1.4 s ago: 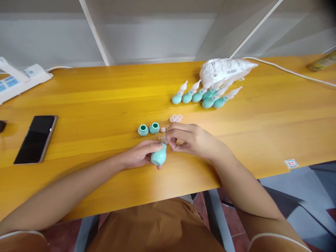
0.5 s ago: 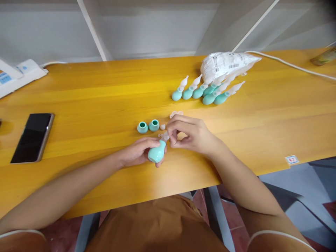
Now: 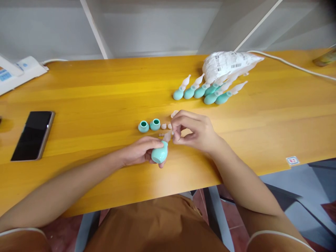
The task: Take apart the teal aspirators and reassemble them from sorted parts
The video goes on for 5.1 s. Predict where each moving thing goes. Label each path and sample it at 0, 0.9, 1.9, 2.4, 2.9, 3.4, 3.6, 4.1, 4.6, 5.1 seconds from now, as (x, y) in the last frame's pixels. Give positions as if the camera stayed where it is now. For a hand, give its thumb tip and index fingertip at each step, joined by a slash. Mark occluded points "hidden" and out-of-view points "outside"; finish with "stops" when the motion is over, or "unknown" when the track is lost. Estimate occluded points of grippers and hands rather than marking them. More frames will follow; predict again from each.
teal aspirator bulb: (160, 153) (148, 181) (153, 170) (151, 160) (147, 168) (146, 152) (142, 149) (140, 147) (142, 148) (146, 148)
white cone nozzle: (169, 135) (175, 174) (174, 153) (171, 144) (174, 137) (170, 133) (164, 138) (157, 140) (160, 141) (165, 144)
clear plastic chamber: (166, 139) (166, 176) (167, 158) (165, 149) (160, 160) (153, 149) (150, 147) (147, 142) (149, 145) (153, 146)
left hand: (167, 144)/(164, 155) (164, 186)/(156, 194) (163, 165)/(163, 172) (168, 146)/(167, 159) (159, 169)/(156, 174) (163, 152)/(156, 147) (165, 151)/(159, 138) (159, 144)/(156, 140) (162, 145)/(154, 145) (166, 148)/(157, 149)
right hand: (173, 131)/(175, 134) (182, 134)/(178, 137) (176, 133)/(179, 134) (166, 156)/(166, 148) (176, 144)/(167, 138) (171, 140)/(169, 130) (166, 144)/(166, 136) (160, 145)/(160, 139) (167, 144)/(163, 143) (170, 144)/(171, 146)

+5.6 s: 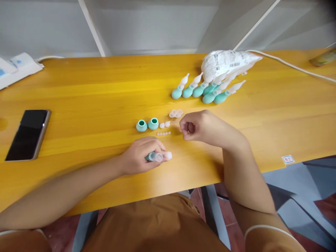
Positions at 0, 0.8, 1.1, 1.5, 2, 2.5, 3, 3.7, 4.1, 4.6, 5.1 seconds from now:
teal aspirator bulb: (151, 157) (150, 151) (147, 150) (150, 154) (149, 155) (152, 151) (156, 153) (163, 181) (169, 192) (122, 125) (127, 128)
white cone nozzle: (168, 155) (166, 148) (167, 146) (174, 122) (171, 123) stops
clear plastic chamber: (158, 157) (154, 150) (152, 148) (156, 152) (156, 153) (161, 145) (165, 149) (163, 168) hidden (189, 117) (188, 116)
tiny translucent cap: (181, 130) (176, 131) (174, 132) stops
left hand: (167, 159)/(160, 159) (166, 151)/(164, 150) (167, 155)/(162, 147) (167, 161)/(164, 152) (154, 160)/(160, 153) (158, 154)/(159, 145) (169, 157)/(165, 148) (171, 179)/(178, 189) (187, 231)/(188, 217) (129, 128)/(128, 126) (133, 131)/(130, 128)
right hand: (188, 134)/(186, 136) (170, 151)/(171, 143) (167, 153)/(168, 148) (177, 123)/(173, 122) (176, 123)/(173, 125) (166, 154)/(164, 146) (176, 153)/(170, 149) (183, 169)/(174, 165) (207, 123)/(196, 120) (189, 119)/(188, 118) (186, 117)/(186, 117)

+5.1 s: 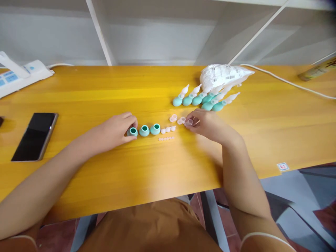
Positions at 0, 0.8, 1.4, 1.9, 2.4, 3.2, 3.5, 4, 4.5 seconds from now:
teal aspirator bulb: (207, 106) (209, 105) (160, 162) (152, 155) (144, 152) (146, 149) (148, 152) (148, 149) (157, 168)
white cone nozzle: (221, 96) (199, 123) (178, 149) (183, 147) (161, 147) (165, 149) (165, 150) (164, 148) (171, 172)
clear plastic chamber: (215, 100) (191, 129) (168, 155) (150, 144) (149, 157) (153, 152) (157, 151) (151, 142) (167, 169)
tiny translucent cap: hidden hidden hidden hidden hidden hidden (168, 150) (170, 148) (176, 136)
left hand: (137, 135)/(134, 133) (140, 134)/(141, 117) (170, 163)/(167, 160) (168, 163)/(156, 157) (164, 153)/(165, 147) (166, 154)/(166, 150) (164, 152)/(164, 150) (167, 152)/(160, 149) (173, 177)/(169, 171)
right hand: (187, 124)/(186, 124) (215, 100)/(218, 96) (176, 162)/(177, 150) (183, 163)/(186, 150) (165, 152)/(166, 142) (169, 153)/(165, 150) (167, 151)/(168, 151) (172, 143)/(175, 144) (182, 136)/(182, 143)

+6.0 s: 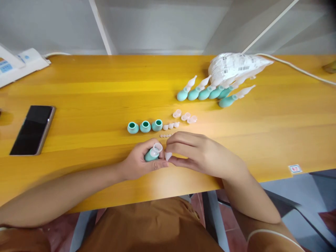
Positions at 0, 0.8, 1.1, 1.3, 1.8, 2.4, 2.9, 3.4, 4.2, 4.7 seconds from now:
teal aspirator bulb: (151, 156) (155, 167) (156, 167) (155, 164) (156, 159) (155, 149) (157, 148) (157, 150) (158, 152) (158, 157)
white cone nozzle: (168, 155) (183, 124) stops
clear plastic chamber: (156, 149) (166, 167) (166, 166) (167, 161) (169, 153) (164, 143) (165, 142) (167, 143) (169, 145) (171, 153)
tiny translucent cap: hidden hidden hidden hidden hidden hidden (168, 141) (182, 135) hidden hidden
left hand: (170, 164)/(159, 159) (175, 180)/(162, 171) (174, 180)/(162, 170) (165, 173)/(166, 160) (169, 165)/(163, 155) (167, 149)/(166, 143) (168, 147)/(165, 147) (167, 150)/(166, 148) (167, 157)/(162, 146) (172, 166)/(166, 153)
right hand: (169, 159)/(168, 159) (184, 124)/(182, 127) (185, 124)/(180, 125) (188, 121)/(182, 121) (167, 163)/(165, 158) (171, 149)/(165, 147) (171, 144)/(169, 148) (187, 133)/(186, 139) (178, 148)/(172, 142) (174, 158)/(167, 156)

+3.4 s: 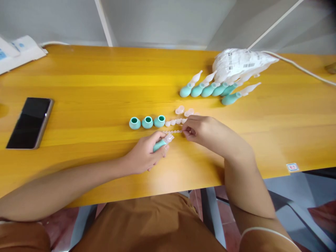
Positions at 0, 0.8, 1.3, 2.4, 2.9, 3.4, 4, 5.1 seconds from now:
teal aspirator bulb: (159, 146) (160, 148) (161, 153) (168, 189) (110, 109) (119, 125) stops
clear plastic chamber: (195, 116) (195, 116) (195, 116) (195, 116) (195, 116) (195, 116) (195, 116) (183, 105)
clear plastic chamber: (169, 139) (171, 141) (174, 149) (201, 152) (205, 118) (203, 119) (201, 118) (183, 109)
clear plastic chamber: (180, 110) (180, 110) (180, 110) (180, 110) (180, 110) (180, 110) (180, 110) (172, 105)
clear plastic chamber: (189, 113) (189, 113) (189, 113) (189, 113) (189, 113) (189, 113) (189, 113) (176, 104)
left hand: (169, 146)/(168, 144) (169, 153)/(164, 142) (175, 162)/(169, 149) (188, 214)/(192, 226) (121, 114)/(116, 113) (119, 128)/(121, 124) (119, 133)/(122, 116) (170, 115)/(169, 111)
right hand: (189, 130)/(188, 136) (181, 144)/(175, 138) (177, 154)/(170, 152) (212, 156)/(195, 146) (208, 118)/(207, 118) (200, 125)/(199, 116) (192, 122)/(190, 114) (175, 110)/(173, 107)

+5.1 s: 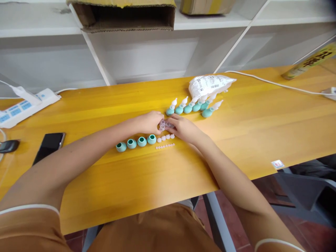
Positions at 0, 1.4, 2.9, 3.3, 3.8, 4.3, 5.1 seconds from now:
clear plastic chamber: (169, 125) (127, 126) (127, 127) (126, 126) stops
clear plastic chamber: (172, 127) (131, 125) (132, 125) (131, 126) stops
clear plastic chamber: (162, 125) (118, 127) (116, 129) (116, 130) stops
clear plastic chamber: (165, 124) (122, 126) (122, 128) stops
left hand: (162, 133)/(161, 129) (122, 130)/(121, 129) (122, 133)/(121, 128) (123, 134)/(121, 128) (125, 134)/(122, 128) (122, 134)/(120, 125) (125, 165)/(134, 166)
right hand: (165, 128)/(164, 126) (130, 130)/(129, 127) (135, 129)/(132, 126) (133, 131)/(131, 126) (131, 131)/(126, 126) (141, 125)/(135, 122) (177, 105)/(173, 106)

